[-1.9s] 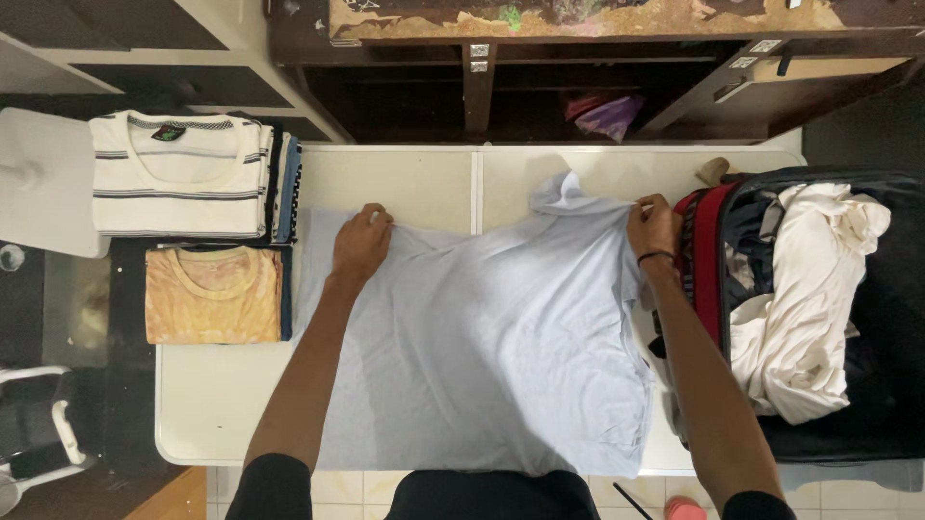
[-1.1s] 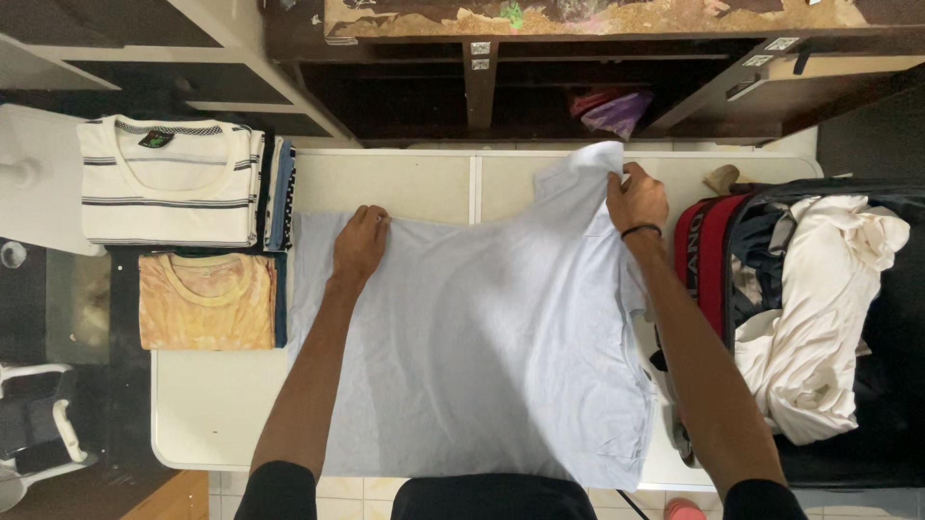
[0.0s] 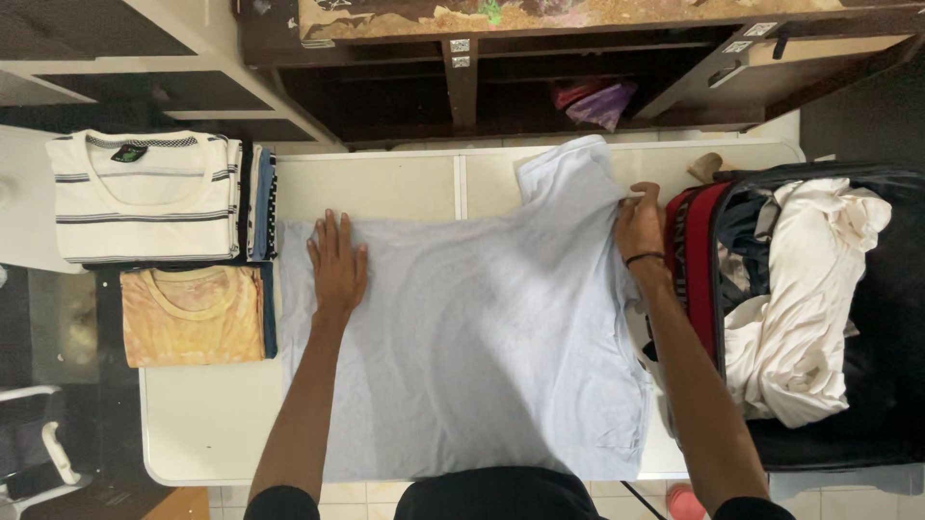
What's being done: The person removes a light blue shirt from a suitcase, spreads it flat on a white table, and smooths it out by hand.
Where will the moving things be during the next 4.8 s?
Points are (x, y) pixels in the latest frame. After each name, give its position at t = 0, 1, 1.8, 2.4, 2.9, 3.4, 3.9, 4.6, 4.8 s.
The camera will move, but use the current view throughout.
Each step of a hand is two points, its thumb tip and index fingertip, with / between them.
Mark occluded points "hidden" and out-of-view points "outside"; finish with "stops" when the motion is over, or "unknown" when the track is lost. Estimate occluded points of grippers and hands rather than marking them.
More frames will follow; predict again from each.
light blue t-shirt: (465, 344) (468, 352) (465, 352) (466, 343) (467, 337) (466, 336) (470, 332) (461, 365) (465, 359)
left hand: (362, 247)/(341, 216) (355, 289)/(339, 259) (351, 268)/(330, 237) (342, 249)/(322, 218) (381, 226)/(375, 201) (378, 208)/(376, 205) (423, 294)/(415, 264) (308, 413)/(280, 397) (292, 402)/(279, 397)
right hand: (630, 202)/(638, 190) (642, 262)/(653, 252) (569, 260)/(584, 226) (574, 245)/(588, 212) (523, 223)/(522, 204) (518, 204)/(522, 199) (510, 296)/(520, 264) (585, 424)/(609, 394) (584, 436)/(610, 407)

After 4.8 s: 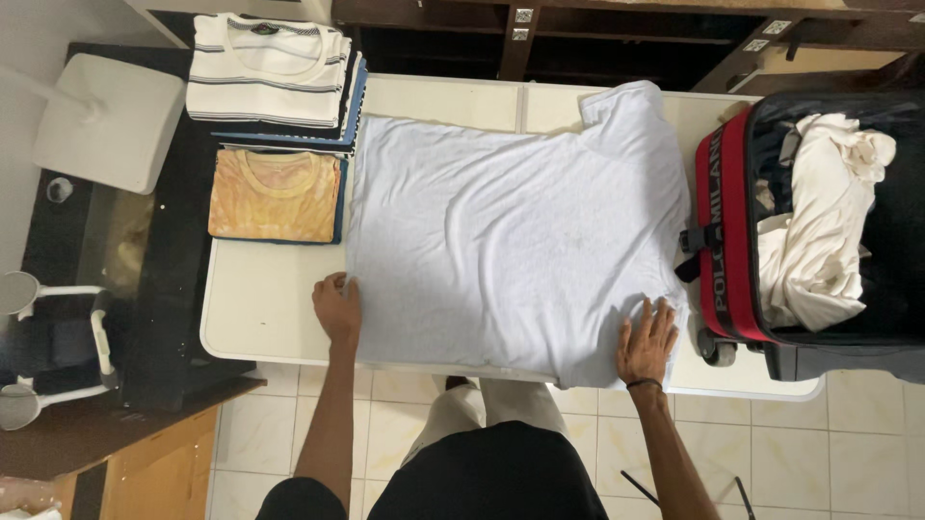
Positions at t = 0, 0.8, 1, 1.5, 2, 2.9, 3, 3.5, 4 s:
light blue t-shirt: (517, 248) (515, 259) (520, 262) (521, 261) (513, 266) (519, 256) (522, 252) (522, 241) (525, 227)
left hand: (354, 282)/(341, 279) (352, 277)/(339, 275) (355, 278)/(345, 279) (349, 268)/(341, 268) (333, 259)/(327, 265) (348, 239)/(335, 239) (356, 234)/(340, 228) (415, 209)/(405, 180) (437, 170)/(427, 140)
right hand: (625, 323)/(648, 301) (629, 331)/(654, 305) (622, 331)/(641, 304) (622, 319)/(639, 293) (626, 290)/(643, 266) (621, 264)/(646, 238) (613, 254)/(627, 229) (598, 223)/(606, 195) (600, 167)/(606, 141)

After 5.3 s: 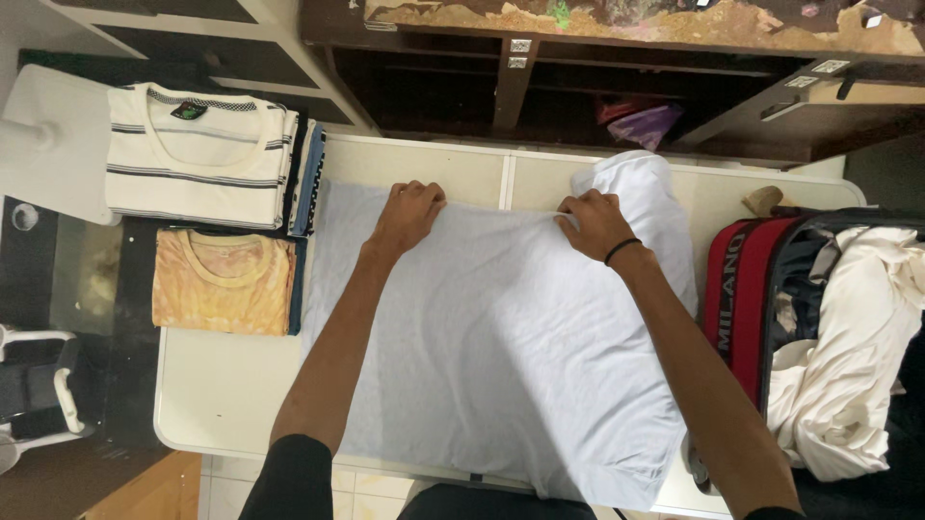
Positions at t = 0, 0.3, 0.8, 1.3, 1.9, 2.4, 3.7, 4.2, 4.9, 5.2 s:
left hand: (442, 204)/(439, 202) (438, 196)/(439, 199) (430, 192)/(409, 192) (390, 222)/(383, 197) (404, 215)/(401, 187) (402, 191)/(404, 187) (406, 264)/(384, 230) (404, 234)/(390, 198) (409, 230)/(391, 193) (449, 263)/(447, 226)
right hand: (561, 223)/(564, 215) (564, 220)/(563, 213) (565, 209)/(577, 188) (582, 199)/(596, 165) (563, 218)/(561, 200) (563, 215)/(560, 206) (559, 221)/(573, 215) (562, 215)/(572, 204) (563, 226)/(578, 189) (525, 257)/(536, 220)

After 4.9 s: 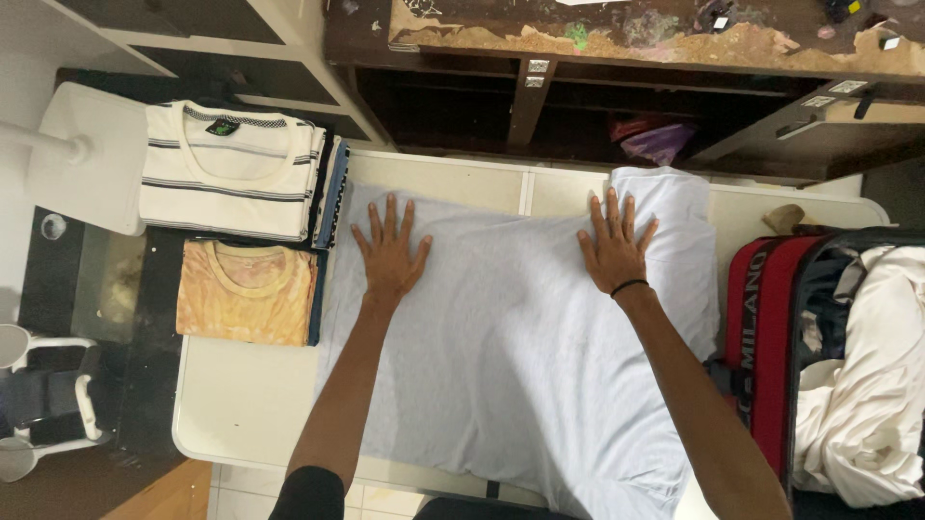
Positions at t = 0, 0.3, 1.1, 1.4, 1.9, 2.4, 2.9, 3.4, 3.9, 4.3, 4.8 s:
light blue t-shirt: (515, 347) (513, 345) (511, 346) (512, 348) (513, 360) (506, 368) (504, 382) (497, 400) (504, 405) (505, 396) (508, 392)
left hand: (429, 238)/(411, 202) (468, 271)/(467, 233) (426, 241)/(411, 205) (432, 243)/(416, 207) (416, 367)/(399, 333) (407, 415)/(393, 382) (394, 445)/(378, 413) (361, 470)/(341, 441) (436, 473)/(426, 440) (410, 455)/(397, 423) (431, 444)/(418, 412)
right hand: (581, 234)/(595, 198) (544, 265)/(555, 228) (537, 269)/(559, 229) (543, 269)/(561, 231) (590, 364)/(613, 331) (555, 428)/(577, 394) (587, 471)/(619, 444) (596, 493)/(630, 466) (546, 480)/(565, 447) (600, 486)/(629, 457) (577, 470)/(604, 439)

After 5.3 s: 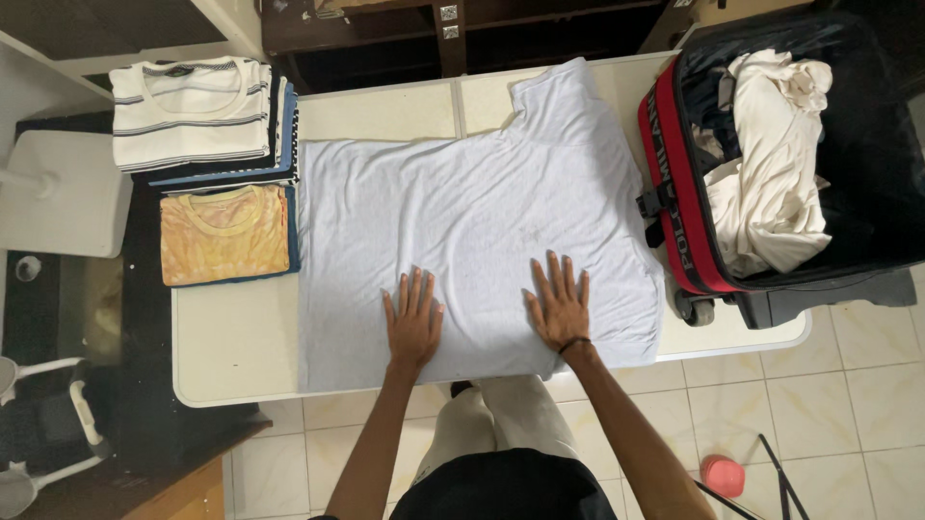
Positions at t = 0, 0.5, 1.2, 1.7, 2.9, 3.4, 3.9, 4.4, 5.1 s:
light blue t-shirt: (477, 254) (478, 254) (483, 249) (487, 248) (479, 232) (475, 221) stops
left hand: (440, 307)/(428, 277) (374, 304)/(356, 278) (439, 265)/(426, 235) (378, 265)/(359, 240) (453, 169)/(444, 138) (455, 154)/(433, 122) (459, 157)/(438, 125) (401, 152)/(377, 129) (359, 143)/(339, 118)
right hand: (529, 295)/(538, 262) (601, 278)/(625, 250) (498, 260)/(505, 226) (584, 237)/(604, 207) (496, 171)/(501, 138) (576, 135)/(592, 105) (484, 152)/(486, 121) (484, 149)/(485, 119) (527, 132)/(534, 100)

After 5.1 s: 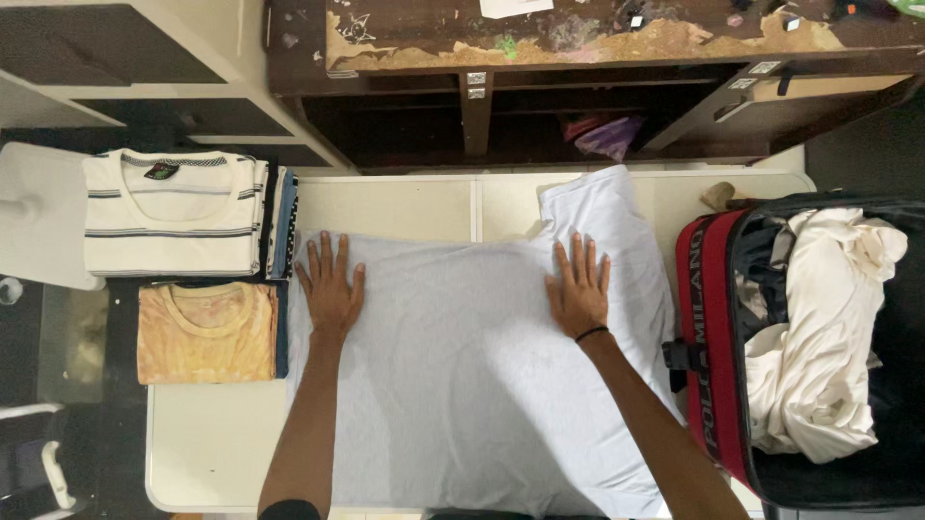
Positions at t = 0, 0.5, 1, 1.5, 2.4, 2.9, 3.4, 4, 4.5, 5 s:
left hand: (361, 266)/(342, 235) (498, 283)/(494, 243) (542, 293)/(547, 257) (541, 293)/(545, 256) (540, 292)/(534, 261) (541, 292)/(540, 258) (525, 288)/(535, 257) (519, 276)/(522, 251) (557, 303)/(556, 258) (462, 279)/(452, 244)
right hand: (550, 278)/(562, 243) (601, 243)/(624, 214) (598, 186)/(613, 157) (604, 181)/(610, 170) (585, 348)/(579, 338) (551, 275)/(573, 254) (566, 284)/(572, 274) (591, 292)/(615, 261) (583, 301)/(629, 266) (566, 283)/(593, 248)

